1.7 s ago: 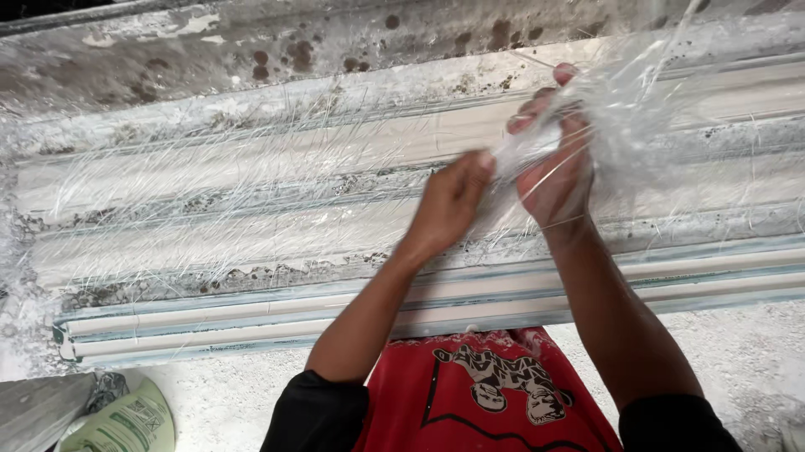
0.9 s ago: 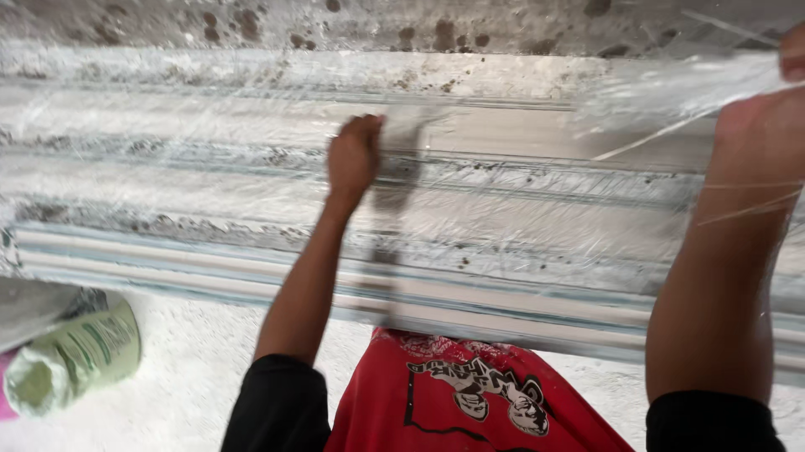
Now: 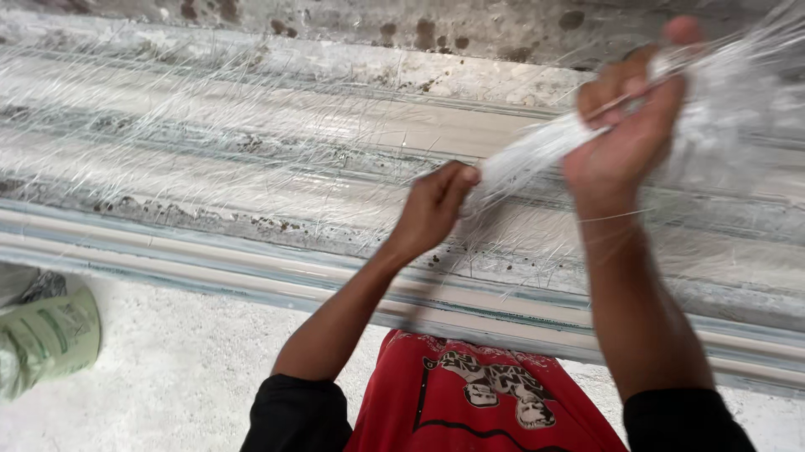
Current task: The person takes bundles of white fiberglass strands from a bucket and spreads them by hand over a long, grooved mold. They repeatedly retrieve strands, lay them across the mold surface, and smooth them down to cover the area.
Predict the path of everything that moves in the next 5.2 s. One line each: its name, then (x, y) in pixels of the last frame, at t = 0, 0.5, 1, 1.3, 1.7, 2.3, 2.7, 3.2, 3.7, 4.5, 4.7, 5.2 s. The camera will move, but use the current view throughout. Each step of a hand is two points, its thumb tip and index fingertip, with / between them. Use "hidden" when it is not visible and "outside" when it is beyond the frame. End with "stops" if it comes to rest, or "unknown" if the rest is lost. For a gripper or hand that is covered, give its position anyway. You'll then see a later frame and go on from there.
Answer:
bundle of white fiberglass strands: (635, 98) outside (760, 168) (643, 156) outside outside outside outside outside outside outside outside
left hand: (465, 166)/(472, 172) (454, 119)/(446, 129) (360, 126)/(357, 123) (501, 184)/(498, 159) (522, 139)/(506, 148) (610, 163)/(597, 137) (697, 164)/(665, 175) (612, 142)/(594, 146) (659, 141)/(650, 112) (527, 113)/(506, 124) (588, 102)/(572, 74) outside
right hand: (677, 74)/(647, 70) outside outside (677, 133)/(670, 111) outside outside outside outside outside outside outside outside

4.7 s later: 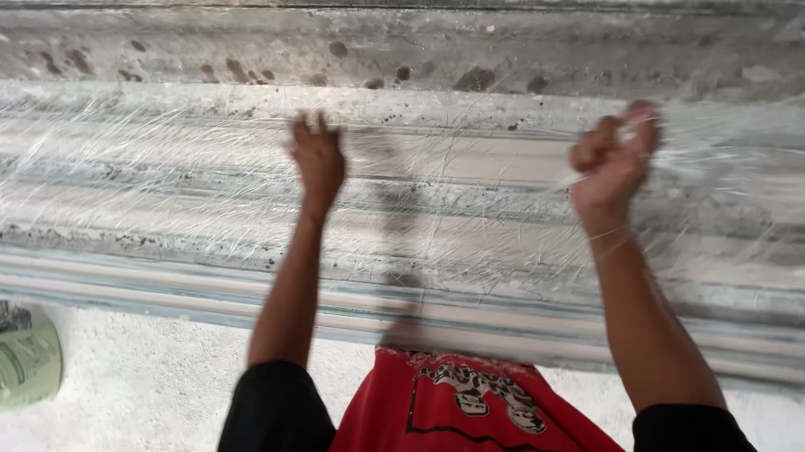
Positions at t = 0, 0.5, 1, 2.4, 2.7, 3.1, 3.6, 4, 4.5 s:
bundle of white fiberglass strands: (642, 148) (726, 136) outside hidden hidden hidden hidden hidden hidden
left hand: (342, 114)/(324, 92) (526, 164)/(522, 169) (552, 161)/(546, 154) (595, 170)/(581, 135) (508, 223)/(489, 204) (327, 358)/(305, 350) outside outside outside
right hand: (648, 111)/(618, 120) (798, 83)/(775, 66) outside outside (610, 122)/(611, 106) (391, 125)/(392, 115) outside outside/(5, 418) outside

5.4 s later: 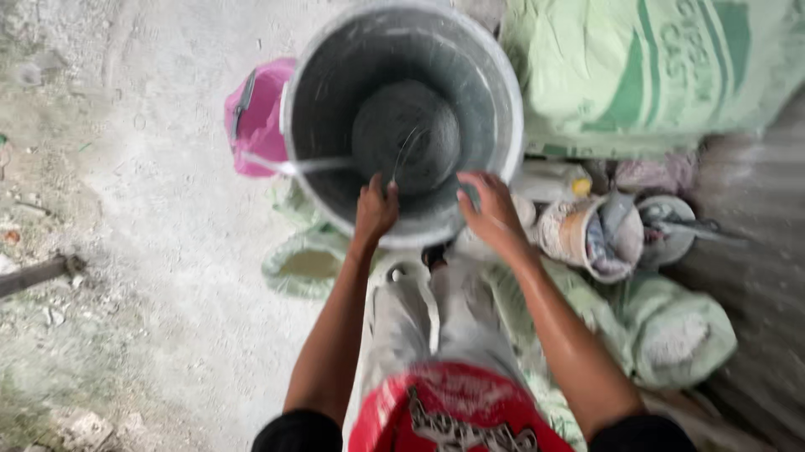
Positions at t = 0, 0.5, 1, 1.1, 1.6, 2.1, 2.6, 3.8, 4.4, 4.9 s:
bundle of white fiberglass strands: hidden hidden (445, 147) (443, 150) (411, 140) (421, 152) (486, 177) outside outside outside
left hand: (395, 176)/(379, 165) (384, 141)/(357, 155) (456, 142)/(433, 131) (441, 141)/(429, 130) (397, 164)/(396, 148) (415, 168)/(426, 129) (483, 175)/(530, 150) outside outside outside
right hand: (457, 191)/(457, 171) (464, 236)/(461, 229) (468, 249)/(464, 242) (466, 249)/(462, 242) (451, 221)/(446, 213) (414, 177)/(405, 95) (453, 178)/(460, 146) outside outside outside

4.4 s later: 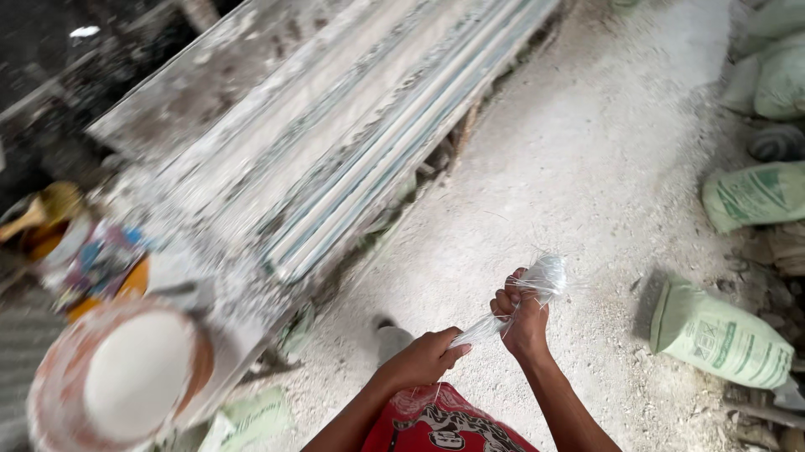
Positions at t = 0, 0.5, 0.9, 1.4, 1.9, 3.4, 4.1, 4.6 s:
bundle of white fiberglass strands: (522, 296) (624, 139) (669, 60) outside outside outside outside outside
left hand: (469, 348)/(456, 355) (549, 165)/(544, 177) (589, 93)/(585, 102) outside outside outside outside outside
right hand: (519, 279)/(516, 285) (621, 126)/(622, 128) (673, 54)/(676, 50) outside outside outside outside outside

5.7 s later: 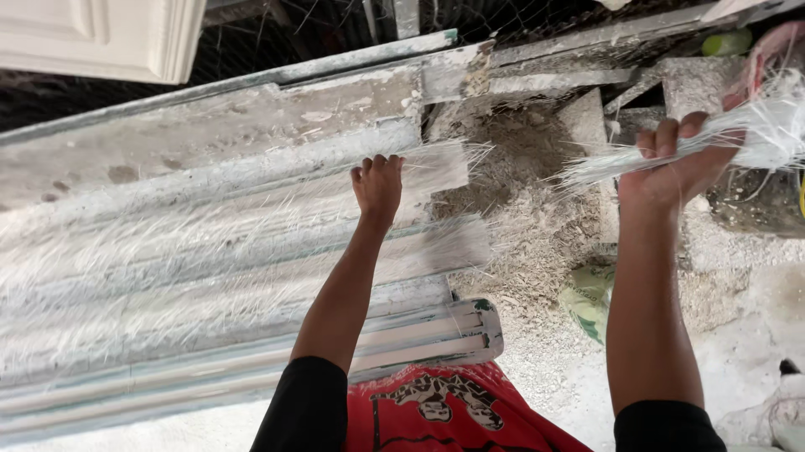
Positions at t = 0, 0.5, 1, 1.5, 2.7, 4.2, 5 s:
bundle of white fiberglass strands: (692, 143) (534, 128) (528, 125) (115, 346) outside outside hidden
left hand: (398, 158)/(391, 160) (392, 199)/(404, 197) (190, 212)/(172, 196) (64, 410)/(98, 364) outside outside outside
right hand: (741, 132)/(732, 106) (569, 106)/(529, 94) (590, 93)/(545, 102) (103, 323)/(88, 323) outside outside outside

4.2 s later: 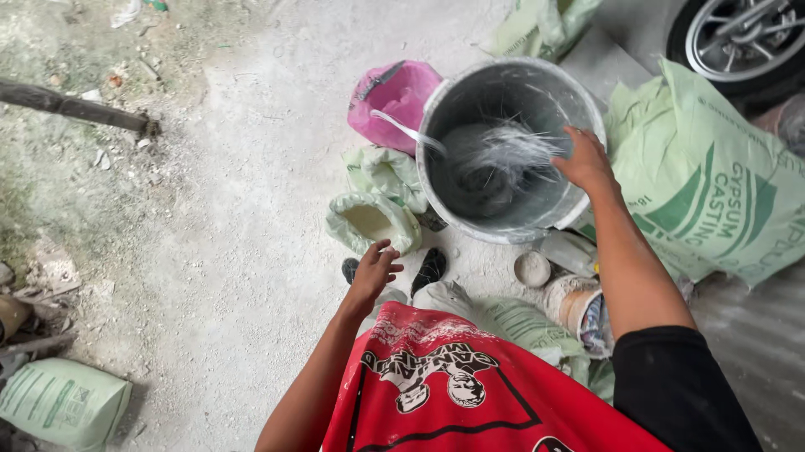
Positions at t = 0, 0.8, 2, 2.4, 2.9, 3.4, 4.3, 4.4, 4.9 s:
long thin hank of white fiberglass: hidden hidden outside outside hidden hidden (140, 309) (164, 387) outside
left hand: (394, 248)/(392, 239) (252, 274)/(233, 242) outside unknown
right hand: (550, 157)/(566, 123) (228, 225)/(202, 251) outside outside outside outside (76, 397)/(91, 385) outside outside

